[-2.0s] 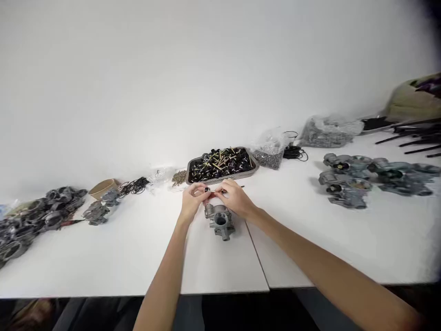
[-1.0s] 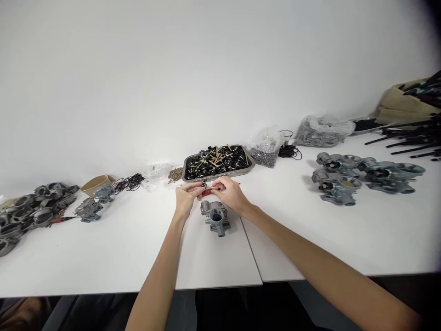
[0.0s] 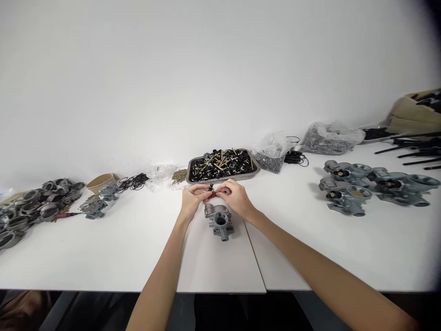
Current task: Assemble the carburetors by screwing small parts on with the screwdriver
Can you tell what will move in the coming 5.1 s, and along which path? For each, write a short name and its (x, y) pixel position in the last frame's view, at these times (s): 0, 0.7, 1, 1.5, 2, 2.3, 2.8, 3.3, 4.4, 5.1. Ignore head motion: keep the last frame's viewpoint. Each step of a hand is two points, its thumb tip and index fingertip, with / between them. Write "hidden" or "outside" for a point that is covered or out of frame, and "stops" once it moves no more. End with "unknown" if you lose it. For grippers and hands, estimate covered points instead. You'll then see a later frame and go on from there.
brass shaft with black lever: (212, 188) (210, 186) (204, 185) (196, 222) (196, 222) (197, 222) (199, 224) (210, 225) stops
left hand: (212, 193)/(208, 188) (210, 191)/(207, 187) (203, 186)/(200, 183) (191, 225)/(188, 221) (191, 225)/(188, 221) (192, 226)/(190, 223) (196, 227)/(192, 229) (206, 226)/(209, 231) (206, 225)/(208, 224) (208, 228)/(209, 227)
right hand: (218, 192)/(218, 193) (214, 195)/(215, 195) (211, 193)/(213, 191) (206, 204)/(205, 212) (206, 201)/(205, 211) stops

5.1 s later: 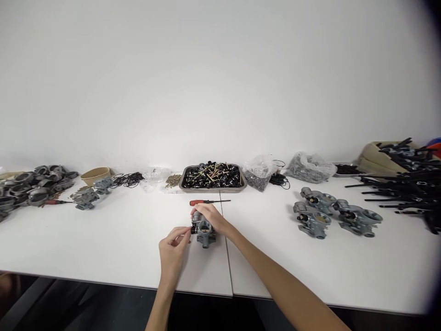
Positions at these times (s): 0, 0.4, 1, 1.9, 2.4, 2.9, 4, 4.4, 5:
red-handled screwdriver: (206, 201) (206, 201) (206, 201) (186, 190) (146, 188) (150, 189) (154, 189) stops
left hand: (192, 231)/(193, 230) (195, 233)/(198, 228) (184, 203)/(189, 204) (184, 188)/(183, 187) (140, 180)/(144, 187) (148, 184)/(150, 188) stops
right hand: (195, 206)/(193, 217) (199, 202)/(195, 214) (197, 206)/(196, 215) (196, 208)/(194, 218) (201, 171)/(199, 170) (197, 167)/(197, 168) (207, 216)/(209, 218) (205, 221)/(209, 224) (211, 226)/(213, 227)

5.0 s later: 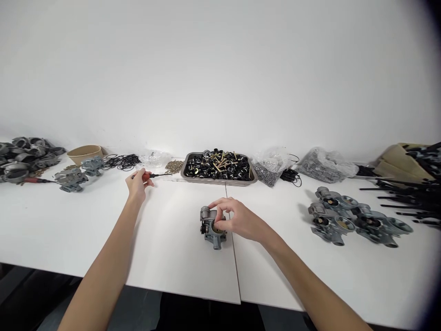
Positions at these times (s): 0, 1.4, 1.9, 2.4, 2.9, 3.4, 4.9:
red-handled screwdriver: (152, 176) (150, 170) (189, 188) (190, 189) (189, 186) (190, 186) (194, 170)
left hand: (147, 169)/(147, 175) (143, 162)/(143, 170) (184, 175)/(182, 183) (185, 176)/(183, 184) (181, 173)/(180, 181) (182, 172)/(181, 181) (207, 150)/(195, 162)
right hand: (219, 225)/(222, 226) (218, 197)/(217, 199) (215, 203)/(219, 197) (216, 204)/(219, 203) (219, 194)/(219, 194) (221, 191)/(220, 191) (209, 243)/(196, 223)

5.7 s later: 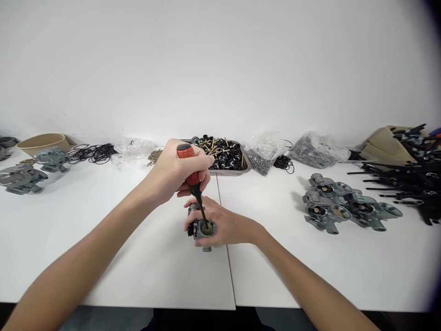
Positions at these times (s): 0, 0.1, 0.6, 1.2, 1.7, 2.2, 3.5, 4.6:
red-handled screwdriver: (194, 182) (196, 183) (207, 191) (224, 192) (218, 190) (218, 198) (212, 198) (226, 193)
left hand: (219, 162)/(199, 177) (219, 164)/(201, 179) (249, 191)/(225, 201) (242, 199)/(249, 177) (242, 185)/(240, 164) (231, 195)/(261, 172) (225, 210)/(242, 198) (240, 200)/(259, 177)
right hand: (197, 247)/(186, 232) (197, 247)/(186, 232) (197, 246)/(187, 231) (196, 246)/(186, 232) (208, 221)/(193, 204) (205, 225)/(190, 211) (207, 226)/(190, 211) (205, 224)/(194, 218)

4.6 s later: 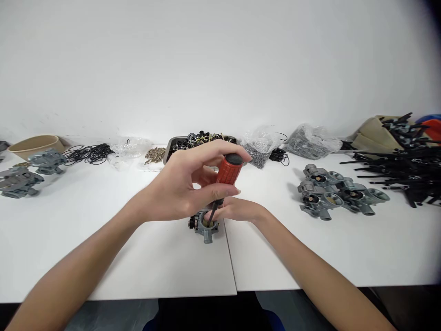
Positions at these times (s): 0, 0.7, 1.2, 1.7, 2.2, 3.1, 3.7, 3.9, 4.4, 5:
red-handled screwdriver: (224, 184) (213, 173) (199, 158) (204, 162) (209, 169) (209, 171) (217, 178) (218, 179) (214, 176) (208, 180)
left hand: (237, 189)/(254, 167) (226, 177)/(240, 145) (217, 166)/(221, 122) (217, 167)/(226, 131) (224, 176)/(236, 141) (223, 178)/(234, 144) (231, 180)/(241, 157) (232, 180)/(241, 159) (223, 178)/(239, 156) (216, 180)/(239, 165)
right hand: (205, 217)/(194, 212) (206, 209)/(190, 201) (204, 228)/(199, 217) (204, 226)/(202, 217) (204, 222)/(201, 215) (201, 240)/(187, 225) stops

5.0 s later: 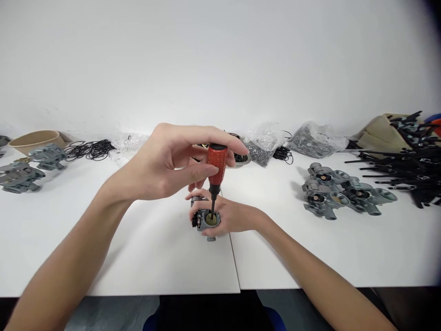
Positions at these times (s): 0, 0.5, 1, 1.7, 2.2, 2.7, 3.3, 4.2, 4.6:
red-handled screwdriver: (216, 176) (223, 181) (218, 180) (215, 182) (219, 182) (220, 179) (228, 177) stops
left hand: (225, 177)/(250, 160) (240, 183)/(260, 162) (226, 179)/(261, 159) (226, 181)/(259, 162) (229, 189)/(247, 168) (229, 174)/(237, 133) (237, 188)/(252, 141) (247, 205)/(249, 161) (242, 205)/(255, 162)
right hand: (204, 236)/(191, 223) (205, 234)/(191, 223) (206, 234)/(191, 223) (207, 233)/(193, 223) (224, 226)/(202, 185) (235, 151)/(211, 169) (248, 144)/(220, 161) (201, 157)/(232, 166) (231, 164)/(228, 170)

